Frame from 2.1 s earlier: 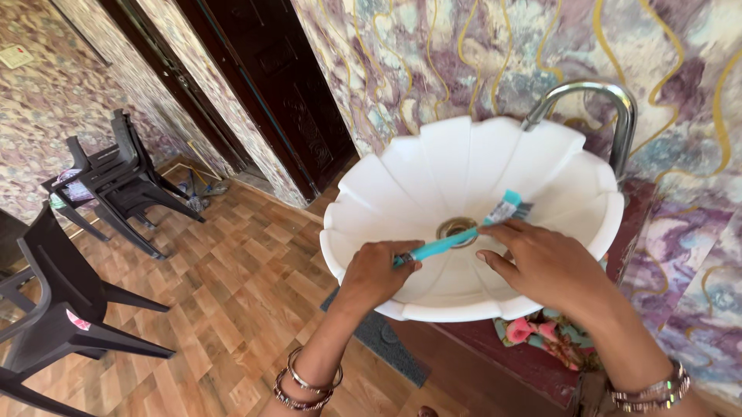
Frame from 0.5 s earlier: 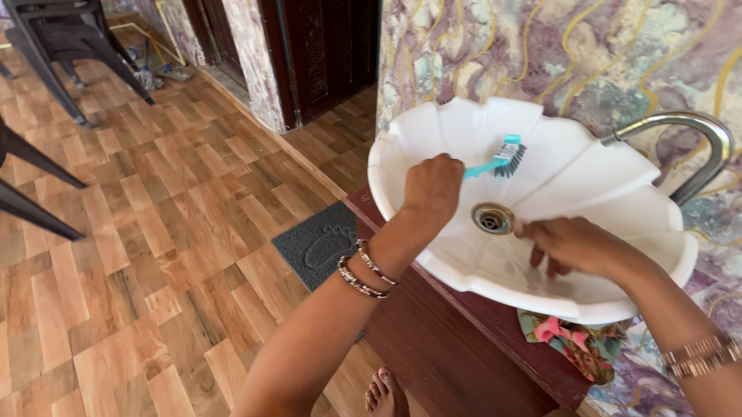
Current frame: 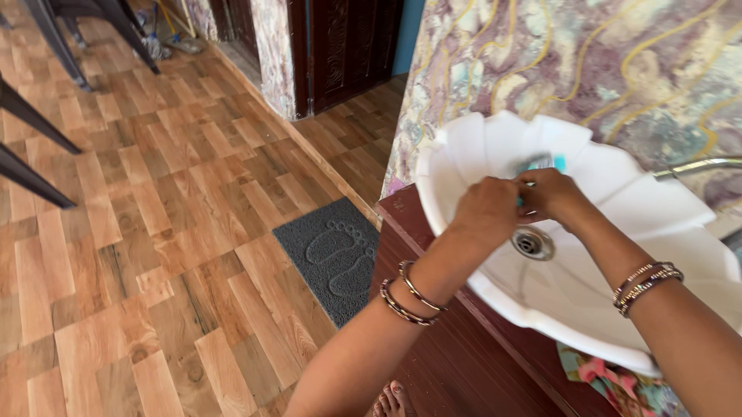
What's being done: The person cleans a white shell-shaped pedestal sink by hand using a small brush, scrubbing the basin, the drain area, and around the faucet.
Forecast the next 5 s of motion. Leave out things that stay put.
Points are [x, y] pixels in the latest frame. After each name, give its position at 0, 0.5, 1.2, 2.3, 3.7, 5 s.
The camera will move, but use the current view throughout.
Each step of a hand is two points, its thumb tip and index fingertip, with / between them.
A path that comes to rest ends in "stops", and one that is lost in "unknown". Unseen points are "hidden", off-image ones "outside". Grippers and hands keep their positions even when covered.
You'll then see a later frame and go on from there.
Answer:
teal scrub brush with dark bristles: [531, 189] [546, 161] [569, 160] [561, 181] [497, 170] [540, 167]
left hand: [520, 211]/[511, 201] [549, 231]/[534, 211] [541, 257]/[527, 245] [537, 252]/[538, 225] [539, 248]/[540, 243] [547, 248]/[549, 236]
right hand: [517, 188]/[513, 194] [537, 162]/[539, 145] [558, 163]/[563, 148] [545, 178]/[549, 165] [506, 186]/[485, 156] [536, 170]/[532, 152]

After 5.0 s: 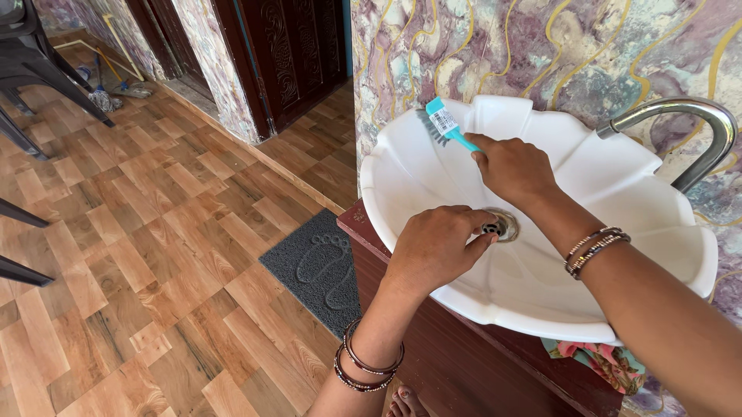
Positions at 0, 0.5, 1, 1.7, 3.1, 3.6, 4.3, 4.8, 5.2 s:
teal scrub brush with dark bristles: [478, 151] [475, 187] [450, 171] [442, 163] [492, 220] [529, 224] [485, 196] [454, 177] [441, 181]
left hand: [491, 238]/[493, 224] [496, 241]/[491, 202] [447, 171]/[440, 157] [444, 181]/[440, 156] [445, 180]/[428, 150] [455, 190]/[453, 171] [451, 194]/[444, 157] [449, 183]/[449, 152] [440, 188]/[438, 151]
right hand: [474, 155]/[467, 137] [457, 173]/[454, 175] [468, 185]/[443, 165] [456, 177]/[440, 151] [465, 200]/[468, 191] [467, 198]/[470, 186] [475, 193]/[485, 185] [458, 189]/[464, 177] [440, 198]/[441, 181]

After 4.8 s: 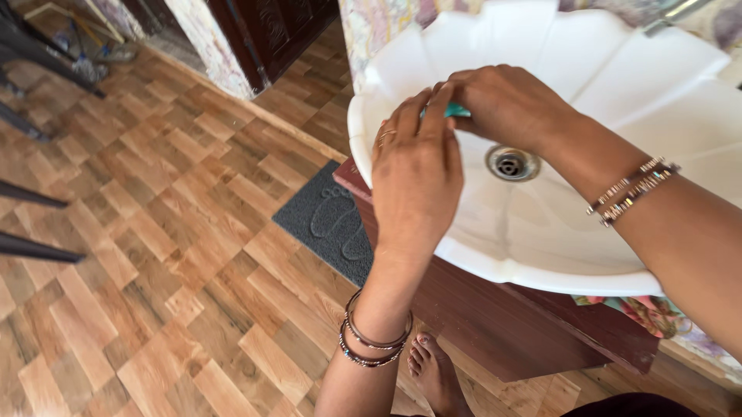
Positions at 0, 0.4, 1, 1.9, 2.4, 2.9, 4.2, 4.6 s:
teal scrub brush with dark bristles: [457, 112] [440, 120] [499, 103] [417, 125] [422, 116] [423, 128] [546, 82] [506, 124]
left hand: [445, 122]/[441, 84] [435, 130]/[427, 84] [446, 137]/[443, 108] [419, 149]/[399, 123] [414, 144]/[400, 121] [399, 124]/[394, 117] [463, 149]/[446, 105] [468, 148]/[448, 113]
right hand: [463, 127]/[469, 112] [441, 140]/[440, 120] [462, 134]/[449, 107] [419, 162]/[401, 129] [417, 141]/[405, 118] [420, 156]/[413, 135] [505, 123]/[497, 107] [483, 145]/[473, 120]

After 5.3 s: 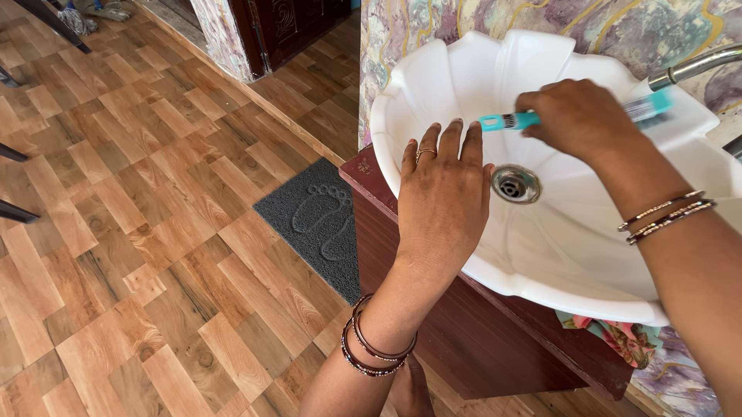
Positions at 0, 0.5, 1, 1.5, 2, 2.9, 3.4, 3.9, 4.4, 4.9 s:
teal scrub brush with dark bristles: [574, 115] [545, 122] [603, 143] [536, 148] [519, 184] [568, 143] [594, 133] [594, 141] [572, 120] [539, 115]
left hand: [488, 168]/[470, 125] [486, 167]/[464, 117] [482, 163]/[466, 119] [488, 163]/[478, 124] [486, 163]/[478, 129] [486, 168]/[479, 139] [487, 169]/[478, 143] [492, 167]/[483, 141] [495, 168]/[483, 143] [487, 167]/[476, 142]
right hand: [529, 136]/[527, 116] [509, 146]/[504, 128] [530, 145]/[533, 125] [506, 153]/[505, 128] [483, 173]/[484, 154] [526, 154]/[523, 131] [537, 150]/[534, 128] [528, 154]/[530, 131] [519, 147]/[516, 127] [502, 143]/[494, 128]

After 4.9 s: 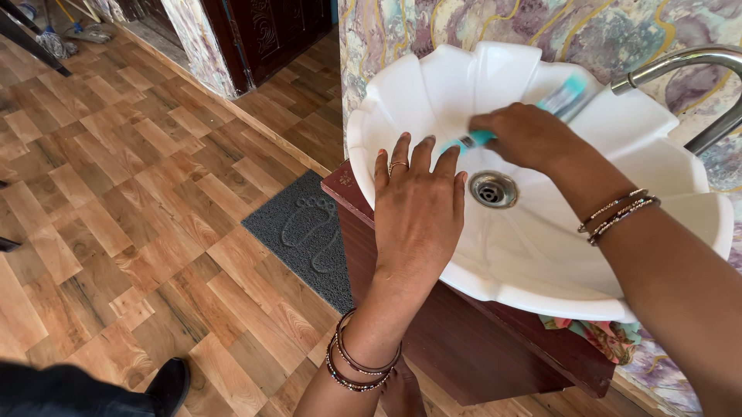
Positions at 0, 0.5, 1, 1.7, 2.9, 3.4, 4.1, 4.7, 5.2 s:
teal scrub brush with dark bristles: [514, 123] [490, 129] [469, 130] [461, 138] [483, 163] [529, 157] [544, 154] [558, 153] [553, 173]
left hand: [462, 176]/[450, 152] [468, 177]/[447, 136] [460, 178]/[446, 145] [447, 178]/[434, 126] [453, 136]/[433, 91] [464, 145]/[441, 97] [472, 151]/[450, 102] stops
right hand: [480, 150]/[472, 137] [472, 158]/[457, 141] [464, 158]/[450, 148] [449, 120]/[445, 138] [493, 180]/[484, 166] [536, 169]/[526, 156] [545, 144]/[544, 145] [564, 132]/[560, 138] [555, 155]/[555, 152]

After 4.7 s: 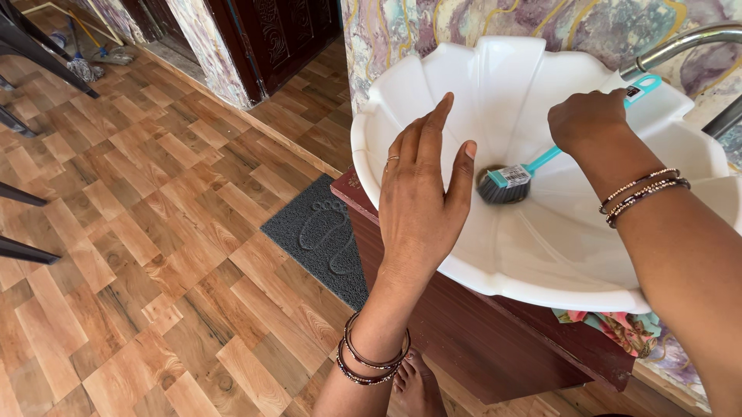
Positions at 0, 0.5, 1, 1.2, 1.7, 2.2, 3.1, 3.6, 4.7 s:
teal scrub brush with dark bristles: [563, 144] [559, 164] [493, 150] [544, 132] [556, 120] [523, 111] [475, 140] [465, 151] [487, 126]
left hand: [470, 147]/[443, 97] [471, 146]/[444, 96] [477, 147]/[447, 99] [469, 148]/[442, 99] [480, 165]/[471, 155] [492, 181]/[475, 175] [503, 186]/[454, 125] [459, 151]/[426, 116] [479, 154]/[432, 99]
right hand: [569, 122]/[565, 128] [559, 146]/[560, 142] [505, 171]/[502, 152] [543, 152]/[548, 140] [537, 127]/[531, 97] [507, 118]/[498, 100] [488, 130]/[483, 149] [474, 167]/[468, 153] [466, 130]/[477, 110]

